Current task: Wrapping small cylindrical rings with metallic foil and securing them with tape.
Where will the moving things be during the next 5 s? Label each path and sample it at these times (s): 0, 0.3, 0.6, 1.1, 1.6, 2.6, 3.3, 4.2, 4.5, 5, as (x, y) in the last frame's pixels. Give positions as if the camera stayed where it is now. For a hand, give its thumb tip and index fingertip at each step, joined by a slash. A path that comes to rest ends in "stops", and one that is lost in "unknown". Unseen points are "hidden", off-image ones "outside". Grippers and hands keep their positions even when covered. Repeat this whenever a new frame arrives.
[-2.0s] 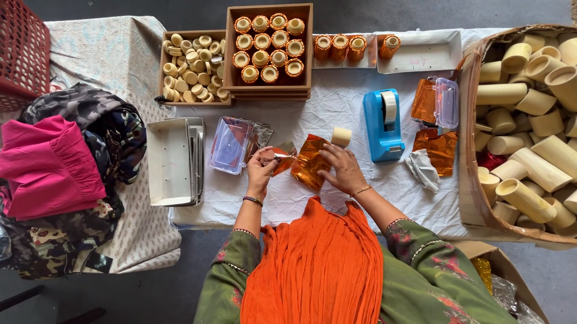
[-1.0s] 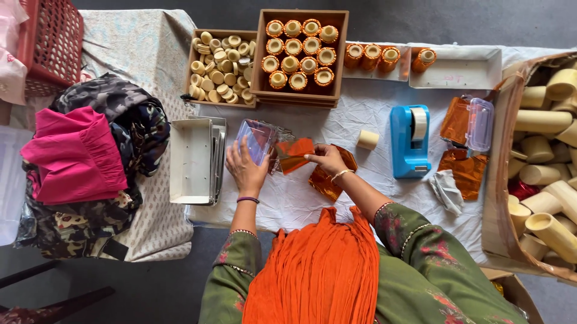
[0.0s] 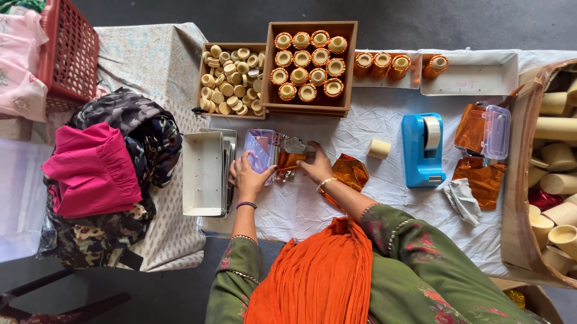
orange and silver foil sheet: (345, 177) (345, 177) (351, 174) (352, 154) (351, 163) (357, 161) (354, 159) (353, 155) stops
small cream cylindrical ring: (379, 148) (379, 148) (379, 144) (399, 162) (364, 171) (351, 168) (345, 169) (346, 167) (343, 165) (347, 158)
left hand: (275, 168)/(249, 151) (298, 176)/(296, 165) (347, 201)/(352, 177) (341, 158)/(347, 148) (336, 188)/(332, 170) (347, 178)/(352, 160) (343, 180)/(348, 162) (342, 176)/(347, 160) (343, 178)/(348, 155) (341, 165)/(343, 160)
right hand: (298, 161)/(308, 141) (357, 165)/(360, 157) (381, 156)/(384, 135) (394, 170)/(409, 156) (367, 185)/(371, 162) (364, 197)/(368, 180) (370, 187)/(370, 183) (352, 186)/(356, 162) (352, 175)/(351, 164) (369, 169)/(375, 151)

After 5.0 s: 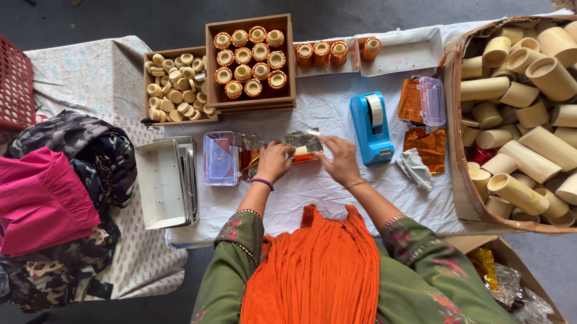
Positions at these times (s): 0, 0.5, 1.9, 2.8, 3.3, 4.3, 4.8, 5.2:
orange and silver foil sheet: (304, 146) (305, 142) (304, 140) (302, 141) (303, 141) (291, 145) (289, 147) (297, 147)
small cream cylindrical ring: (299, 151) (289, 143) (297, 144) (296, 145) (296, 145) (291, 152) (289, 152) (298, 152)
strip of clear tape: hidden hidden (381, 126) (379, 130) (391, 149) hidden hidden hidden
left hand: (292, 158)/(294, 152) (291, 149)/(293, 144) (290, 151)/(292, 143) (289, 151)/(290, 143) (289, 151)/(291, 143) (292, 153)/(293, 147) (294, 154)/(294, 148) (293, 157)/(289, 130)
right hand: (315, 155)/(317, 137) (393, 142)/(395, 140) (388, 134)/(384, 136) (384, 147)/(388, 140) (383, 150)/(394, 144) (296, 152)/(294, 146) (295, 143)/(290, 134) (303, 140)/(305, 131)

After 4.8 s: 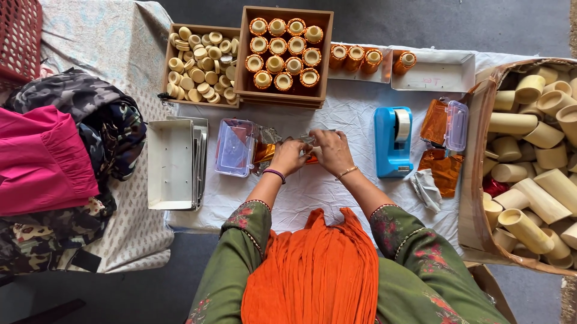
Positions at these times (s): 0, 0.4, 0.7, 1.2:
orange and silver foil sheet: (307, 148) (314, 150) (319, 145) (321, 150)
small cream cylindrical ring: (306, 153) (314, 154) (314, 150) (319, 152)
left hand: (309, 156)/(310, 149) (308, 159)/(308, 130) (310, 153)/(307, 130) (315, 143)/(313, 128)
right hand: (315, 146)/(311, 136) (321, 143)/(324, 134) (320, 167)/(314, 156) (321, 163)/(322, 146)

